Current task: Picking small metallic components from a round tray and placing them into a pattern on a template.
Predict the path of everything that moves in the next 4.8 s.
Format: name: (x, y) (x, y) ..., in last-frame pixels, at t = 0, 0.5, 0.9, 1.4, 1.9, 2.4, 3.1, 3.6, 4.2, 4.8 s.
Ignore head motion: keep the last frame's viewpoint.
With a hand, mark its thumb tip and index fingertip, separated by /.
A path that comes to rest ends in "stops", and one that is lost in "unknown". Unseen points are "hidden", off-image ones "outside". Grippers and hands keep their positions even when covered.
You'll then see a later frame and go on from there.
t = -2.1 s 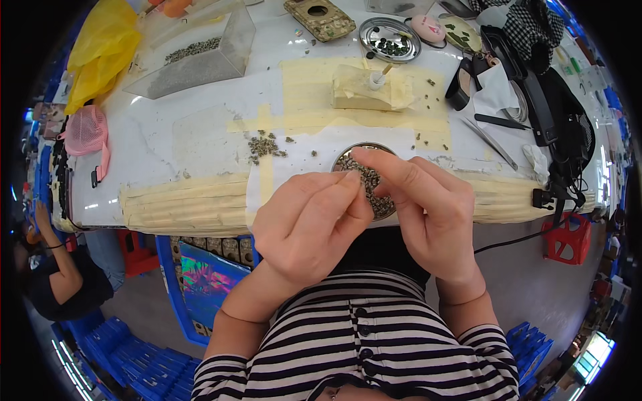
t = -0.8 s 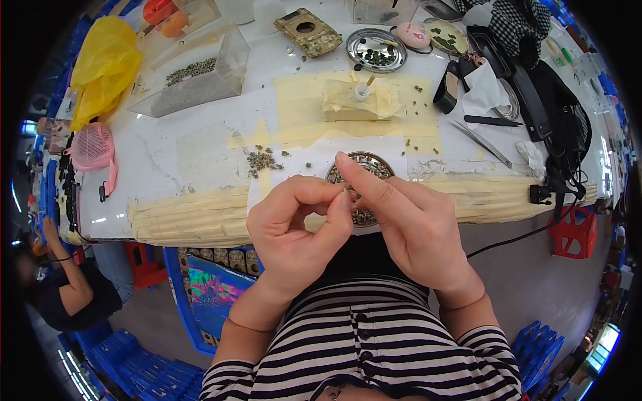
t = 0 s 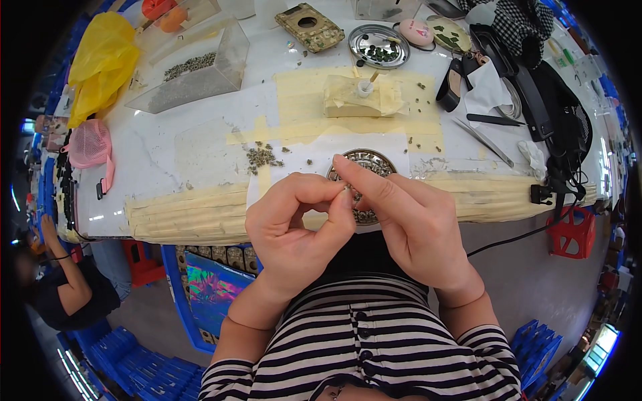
small metallic component: (348, 185) (348, 186) (348, 187) (354, 185) (368, 188) (374, 196) (356, 183) (349, 194) (340, 185) (362, 185)
left hand: (346, 200)/(339, 189) (346, 200)/(339, 191) (344, 200)/(341, 190) (346, 191)/(347, 181) (354, 200)/(359, 183) (362, 209)/(367, 185) (346, 192)/(348, 175) (343, 202)/(339, 190) (335, 190)/(332, 180) (354, 192)/(356, 179)
right hand: (385, 202)/(343, 164) (387, 202)/(344, 168) (412, 176)/(387, 139) (475, 154)/(472, 131) (377, 196)/(386, 187) (383, 198)/(391, 191) (370, 207)/(369, 178) (430, 170)/(439, 163) (443, 150)/(449, 148) (408, 172)/(396, 157)

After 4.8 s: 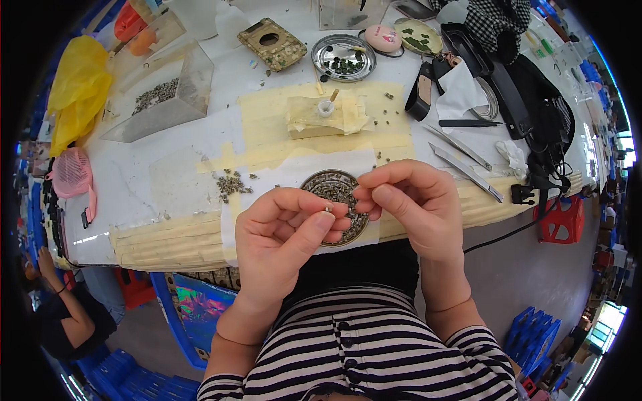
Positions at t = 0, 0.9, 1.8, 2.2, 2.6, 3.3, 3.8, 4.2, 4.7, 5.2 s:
right hand: (375, 191)/(362, 177) (351, 212)/(338, 203) (344, 211)/(333, 200) (340, 207)/(337, 196) (345, 208)/(345, 198) (346, 208)/(348, 204) (345, 207)/(344, 202) (346, 208)/(341, 200) stops

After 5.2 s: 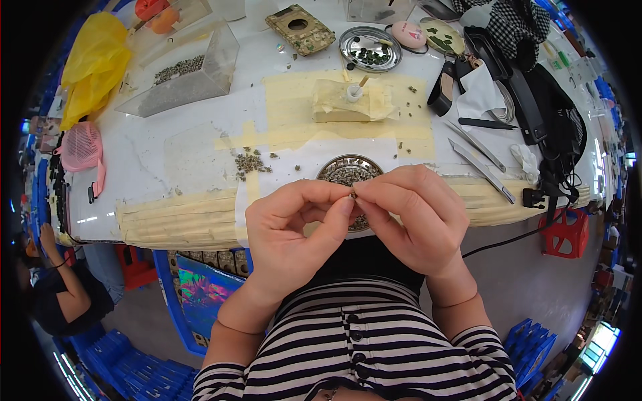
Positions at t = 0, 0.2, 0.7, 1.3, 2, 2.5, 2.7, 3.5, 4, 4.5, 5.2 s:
small metallic component: (353, 195) (355, 201) (357, 194) (355, 196) (352, 194) (358, 191) (355, 187) (320, 170) (334, 180) (353, 206) (356, 210)
silver craft knife: (483, 170) (483, 170) (483, 170) (483, 170) (483, 170) (483, 170) (483, 170) (483, 170) (488, 161) (419, 205) (411, 207)
left hand: (343, 200)/(349, 194) (347, 208)/(351, 198) (349, 209)/(351, 199) (350, 206)/(350, 202) (346, 203)/(348, 204) (346, 198)/(344, 193) (342, 194)/(342, 181) (311, 176)/(316, 167) (327, 186)/(332, 173) (345, 206)/(353, 202) (349, 201)/(356, 199)
right hand: (368, 198)/(367, 183) (367, 203)/(360, 185) (368, 199)/(369, 183) (365, 200)/(367, 187) (366, 201)/(366, 186) (368, 193)/(372, 185) (363, 199)/(370, 190) (478, 158)/(483, 143) (493, 167)/(492, 159) (385, 206)/(428, 196) (375, 204)/(420, 187)

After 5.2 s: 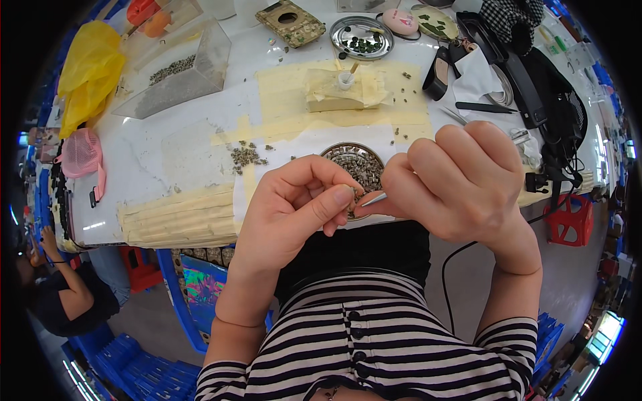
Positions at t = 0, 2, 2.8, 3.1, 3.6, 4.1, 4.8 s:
small metallic component: (353, 197) (342, 181) (344, 182) (342, 182) (341, 184) stops
silver craft knife: (406, 188) (419, 175) (409, 178) (409, 182) (410, 192) stops
left hand: (345, 188)/(352, 186) (334, 185)/(338, 172) (336, 181)/(336, 170) (334, 181)/(336, 170) (331, 184)/(335, 174) stops
right hand: (372, 191)/(418, 171) (383, 183)/(410, 165) (387, 191)/(398, 171) (392, 192)/(400, 174) (390, 197)/(393, 178) (387, 208)/(391, 187) (391, 205)/(394, 189)

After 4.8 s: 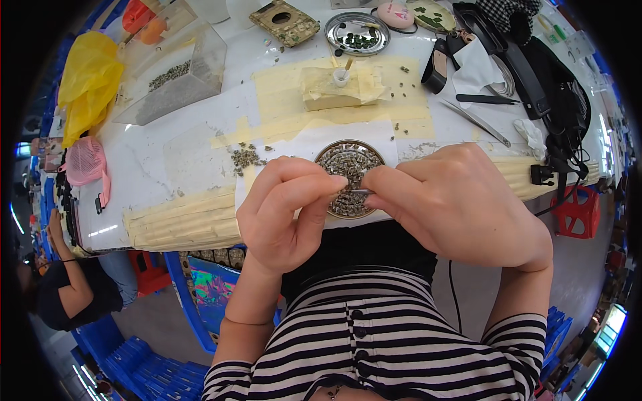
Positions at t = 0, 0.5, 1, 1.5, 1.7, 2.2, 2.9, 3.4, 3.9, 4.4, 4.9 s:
small metallic component: (342, 187) (313, 177) (337, 179) (346, 174) (337, 159) (353, 163) (354, 163) (351, 164) (352, 173) (346, 182) (345, 176)
silver craft knife: (406, 190) (465, 159) (468, 175) (408, 237) (482, 138) stops
left hand: (334, 186)/(335, 175) (303, 179)/(311, 168) (327, 179)/(334, 171) (335, 177)/(342, 167) (331, 164)/(337, 155) (340, 164)/(347, 152) (347, 175)/(348, 167) (344, 171)/(346, 172) (340, 177)/(346, 176) (332, 180)/(335, 176) (329, 177)/(335, 173)
right hand: (393, 202)/(395, 185) (440, 157)/(434, 138) (444, 176)/(443, 147) (371, 252)/(368, 198) (468, 135)/(473, 127) (377, 186)/(376, 178) (367, 165)/(372, 155) (366, 170)/(364, 159) (367, 183)/(359, 167) (357, 192)/(350, 173) (359, 189)/(351, 170)

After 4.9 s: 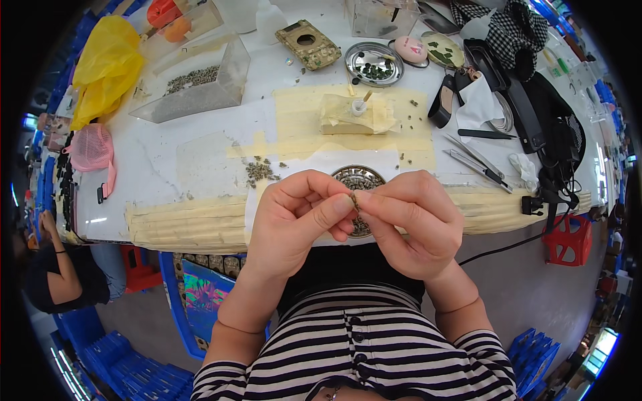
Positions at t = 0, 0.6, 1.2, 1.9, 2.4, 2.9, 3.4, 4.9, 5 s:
left hand: (340, 198)/(345, 195) (340, 202)/(349, 182) (346, 211)/(355, 191) (343, 210)/(352, 193) (343, 211)/(351, 196) (342, 207)/(350, 195) (345, 214)/(350, 201) (345, 209)/(348, 205) (345, 213)/(346, 208)

